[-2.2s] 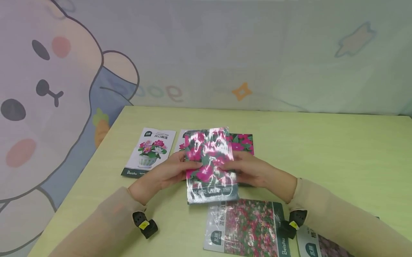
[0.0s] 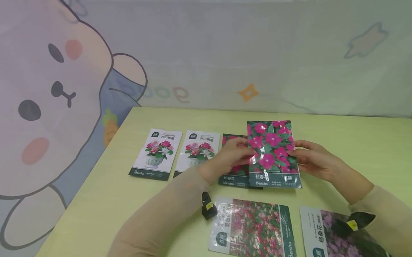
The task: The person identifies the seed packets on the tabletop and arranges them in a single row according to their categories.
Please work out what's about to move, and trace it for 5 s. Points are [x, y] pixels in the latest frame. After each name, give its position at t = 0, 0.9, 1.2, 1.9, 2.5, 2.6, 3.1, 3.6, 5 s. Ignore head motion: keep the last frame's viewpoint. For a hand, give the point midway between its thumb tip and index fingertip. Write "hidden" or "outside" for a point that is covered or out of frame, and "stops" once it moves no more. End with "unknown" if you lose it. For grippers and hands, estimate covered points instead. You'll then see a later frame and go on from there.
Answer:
magenta periwinkle seed packet: [273, 153] [289, 155] [291, 157] [289, 160] [287, 161] [287, 161] [287, 162] stops
left hand: [248, 146] [262, 147] [264, 148] [264, 150] [261, 150] [261, 150] [260, 152] [259, 151] [213, 167]
right hand: [282, 147] [299, 148] [301, 149] [300, 155] [298, 156] [298, 156] [297, 156] [296, 156] [299, 171]

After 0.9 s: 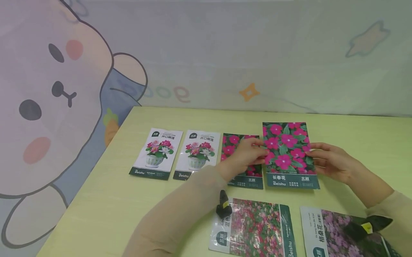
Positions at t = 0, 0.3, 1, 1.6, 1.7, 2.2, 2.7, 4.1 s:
magenta periwinkle seed packet: [289, 154] [291, 156] [289, 159] [288, 160] [288, 160] [288, 162] stops
left hand: [262, 147] [264, 148] [264, 149] [261, 150] [261, 150] [260, 151] [259, 151] [213, 167]
right hand: [299, 148] [302, 149] [300, 154] [298, 155] [298, 155] [297, 155] [296, 155] [299, 171]

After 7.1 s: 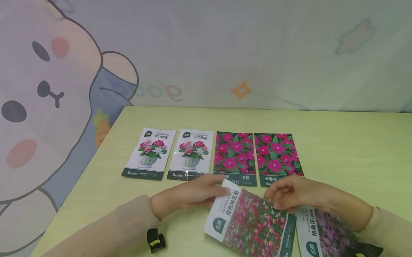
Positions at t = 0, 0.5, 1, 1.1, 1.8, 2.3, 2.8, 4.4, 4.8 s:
mixed-color pyrethrum seed packet: [250, 221] [257, 219] [256, 207] [256, 200] [254, 172] [259, 164] [274, 152] [316, 153] [322, 156]
left hand: [229, 185] [235, 183] [231, 180] [231, 178] [239, 171] [244, 165] [253, 158] [293, 153] [296, 157]
right hand: [266, 197] [256, 198] [258, 187] [259, 180] [262, 163] [270, 163] [282, 152] unknown

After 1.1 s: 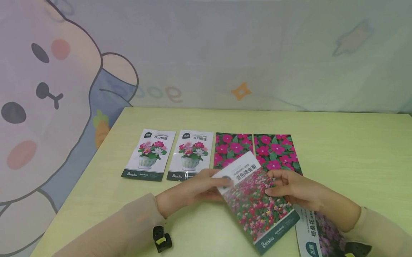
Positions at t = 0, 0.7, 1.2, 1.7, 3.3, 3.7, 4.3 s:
mixed-color pyrethrum seed packet: [256, 201] [253, 172] [258, 165] [274, 153] [315, 153] [321, 157] [324, 158]
left hand: [230, 178] [239, 172] [244, 166] [252, 159] [292, 154] [295, 158] [299, 156]
right hand: [259, 180] [261, 164] [269, 164] [282, 153] unknown

